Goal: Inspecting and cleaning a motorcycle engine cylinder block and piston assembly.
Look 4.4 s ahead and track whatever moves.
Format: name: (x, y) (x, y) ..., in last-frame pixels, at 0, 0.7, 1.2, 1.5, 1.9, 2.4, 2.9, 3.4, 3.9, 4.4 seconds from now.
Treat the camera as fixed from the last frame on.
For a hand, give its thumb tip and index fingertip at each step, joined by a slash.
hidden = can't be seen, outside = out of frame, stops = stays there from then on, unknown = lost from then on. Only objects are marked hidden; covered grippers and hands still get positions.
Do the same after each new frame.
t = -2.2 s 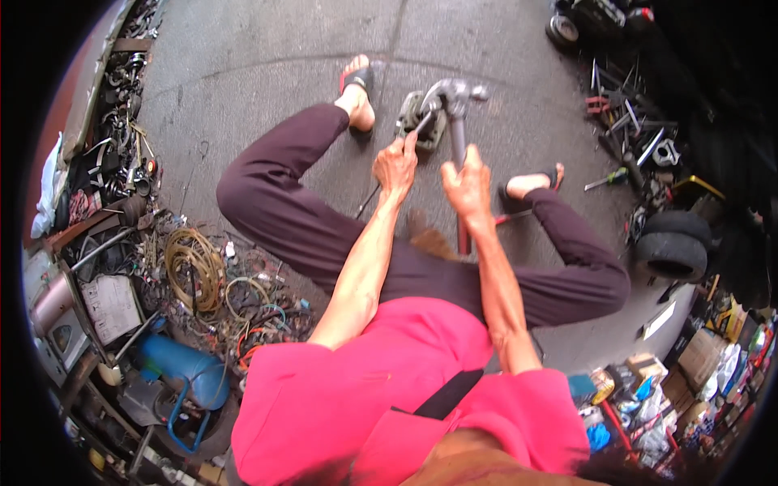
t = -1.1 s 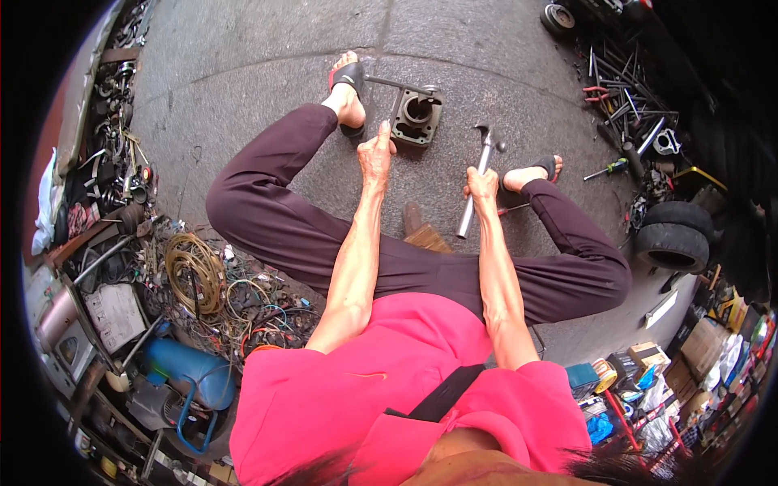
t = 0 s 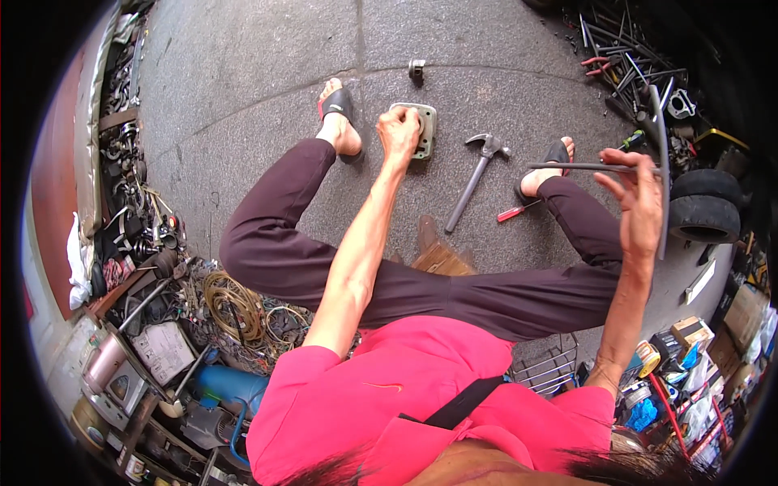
T-handle socket wrench: (608, 168) (611, 171) (603, 172) (594, 167) (559, 159) (458, 196) (504, 167) (418, 169) (373, 162) (387, 169)
metal piston: (417, 72) (410, 60) (382, 90) (369, 97) (397, 77) (365, 188) (374, 158) (373, 174) (364, 170) (364, 170)
left hand: (415, 112)/(415, 115) (413, 75)/(406, 60) (382, 98)/(372, 81) (375, 109)/(369, 92) (369, 72)/(400, 81) (342, 159)/(386, 148) (380, 145)/(382, 143) (389, 174)/(366, 165) (381, 172)/(362, 169) (391, 186)/(389, 186)
right hand: (644, 160)/(616, 157) (656, 178)/(629, 179) (628, 175)/(608, 182) (620, 168)/(601, 176) (566, 155)/(554, 165) (465, 161)/(452, 171) (491, 163)/(473, 175) (430, 193)/(438, 202) (401, 178)/(409, 186) (409, 182)/(419, 193)

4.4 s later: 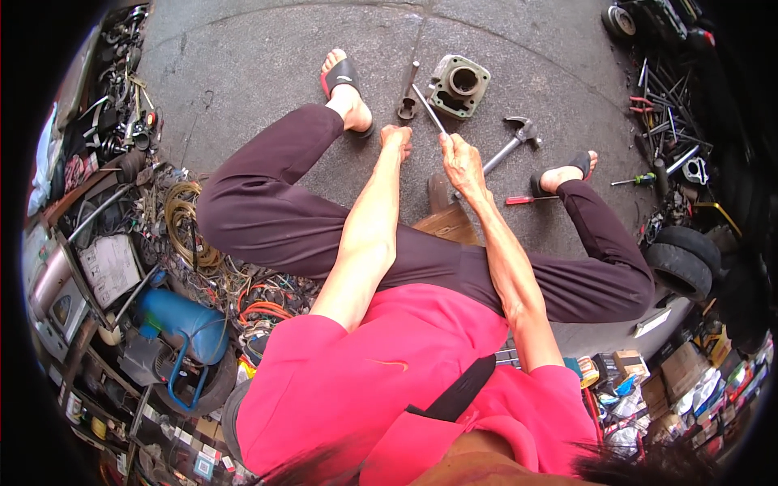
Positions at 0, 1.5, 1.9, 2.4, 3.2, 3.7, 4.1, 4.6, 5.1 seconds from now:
T-handle socket wrench: (432, 114) (504, 138) (588, 103) stops
metal piston: (406, 111) (508, 86) (592, 158) (631, 169) (602, 147) (607, 150) (609, 154) (598, 121) (586, 117)
left hand: (410, 133)/(406, 132) (438, 50)/(507, 75) (523, 77)/(555, 143) (602, 158)/(574, 151) (573, 159)/(567, 123) (560, 178)/(575, 111) (595, 178)/(584, 110) (572, 167)/(567, 88) (544, 158)/(553, 76)
right hand: (445, 136)/(448, 150) (479, 146)/(479, 156) (589, 115)/(575, 111) (601, 211)/(618, 131) (570, 199)/(599, 116) (576, 194)/(598, 112) (573, 196)/(612, 128) (588, 159)/(595, 120) (579, 152)/(587, 135)

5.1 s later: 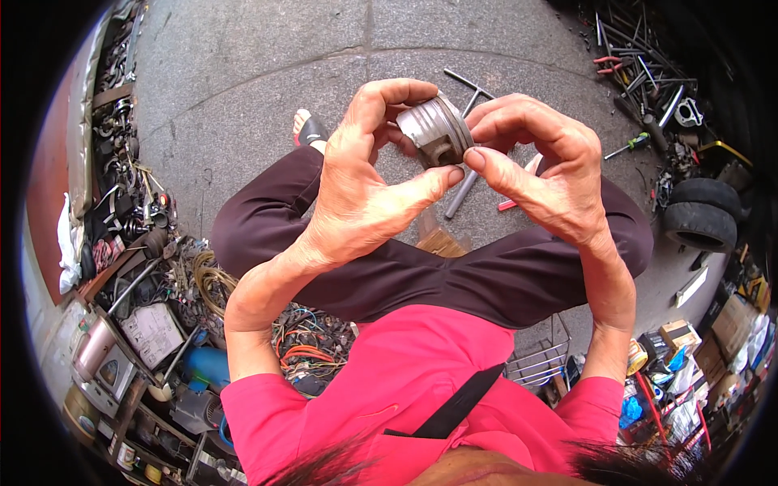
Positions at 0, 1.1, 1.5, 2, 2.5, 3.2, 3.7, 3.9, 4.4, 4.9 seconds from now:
metal piston: (435, 131) (443, 129) (445, 136) (445, 133) (443, 128) (440, 128) (439, 122) (442, 125) (450, 115) (451, 114)
left hand: (450, 175)/(427, 93) (462, 173)/(436, 89) (459, 184)/(441, 98) (458, 176)/(428, 98) (463, 168)/(430, 96) (447, 164)/(431, 99) (452, 157)/(423, 85) (446, 158)/(424, 92) (472, 157)/(438, 71) (472, 155)/(436, 70)
right hand: (472, 158)/(477, 137) (489, 139)/(485, 124) (488, 138)/(484, 132) (487, 138)/(486, 118) (494, 138)/(492, 125) (482, 135)/(485, 127) (483, 130)/(487, 108) (480, 134)/(473, 95) (483, 135)/(489, 94) (490, 139)/(497, 95)

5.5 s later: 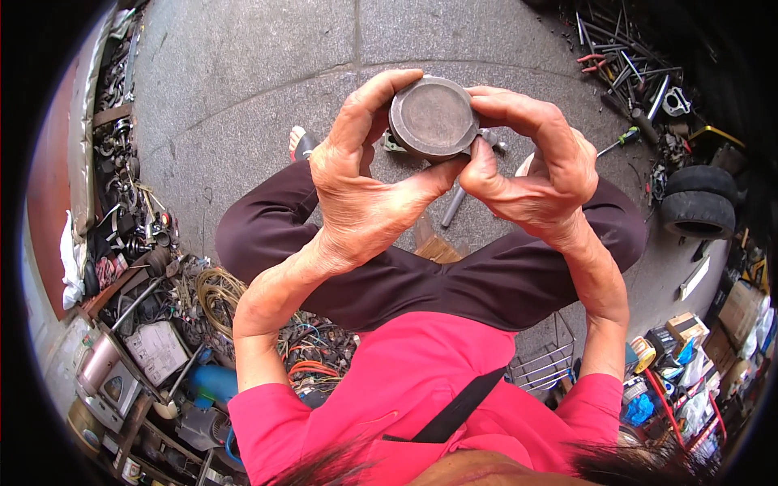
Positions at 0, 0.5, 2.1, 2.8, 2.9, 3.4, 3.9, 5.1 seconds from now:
metal piston: (434, 118) (433, 117) (438, 129) (437, 123) (437, 125) (444, 130) (439, 128) (450, 131)
left hand: (459, 159)/(412, 74) (458, 152)/(418, 78) (468, 158)/(434, 103) (397, 92)/(459, 114) (398, 94)/(455, 114) (416, 112)/(445, 122) (429, 118)/(435, 102) (441, 131)/(428, 105)
right hand: (478, 136)/(485, 99) (478, 130)/(467, 92) (484, 137)/(499, 132) (486, 130)/(488, 111) (481, 133)/(483, 109) (486, 131)/(485, 114) (481, 132)/(485, 120) (485, 136)/(498, 130)

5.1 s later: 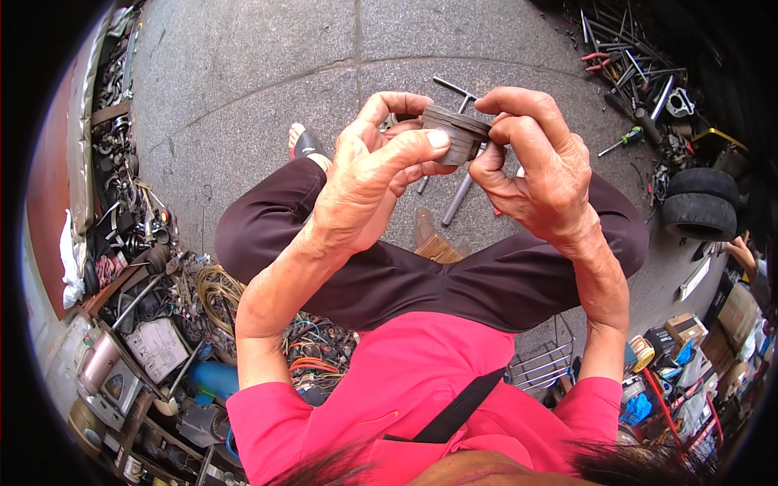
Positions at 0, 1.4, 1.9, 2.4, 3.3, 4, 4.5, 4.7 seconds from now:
metal piston: (453, 135) (443, 137) (416, 128) (414, 118) (456, 151) (456, 154) (441, 137) (442, 142)
left hand: (445, 136)/(431, 107) (433, 176)/(417, 82) (388, 138)/(402, 109) (385, 124)/(405, 91) (460, 198)/(451, 118) (459, 198)/(453, 121) (449, 177)/(433, 102) (448, 174)/(434, 91)
right hand: (489, 140)/(502, 135) (474, 181)/(467, 98) (428, 174)/(430, 110) (425, 162)/(430, 107) (474, 187)/(469, 118) (472, 179)/(470, 124) (471, 180)/(459, 104) (468, 182)/(458, 107)

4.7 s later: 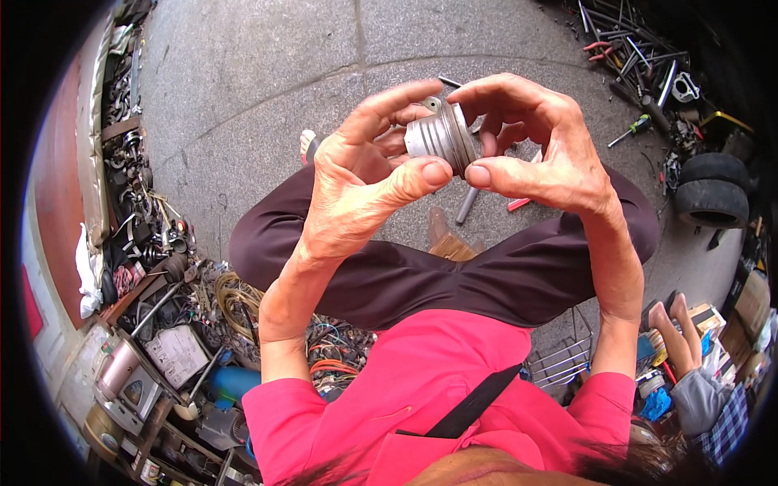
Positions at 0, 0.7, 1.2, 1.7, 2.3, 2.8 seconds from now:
metal piston: (442, 141) (438, 138) (438, 137) (418, 140) (356, 157) (405, 124)
left hand: (449, 172)/(432, 92) (448, 164)/(433, 100) (457, 180)/(428, 97) (418, 132)/(422, 103) (320, 121)/(374, 139) (370, 112)/(391, 103)
right hand: (471, 179)/(457, 106) (473, 179)/(454, 93) (470, 156)/(462, 109) (499, 87)/(499, 92) (499, 178)/(502, 190) (509, 188)/(509, 195)

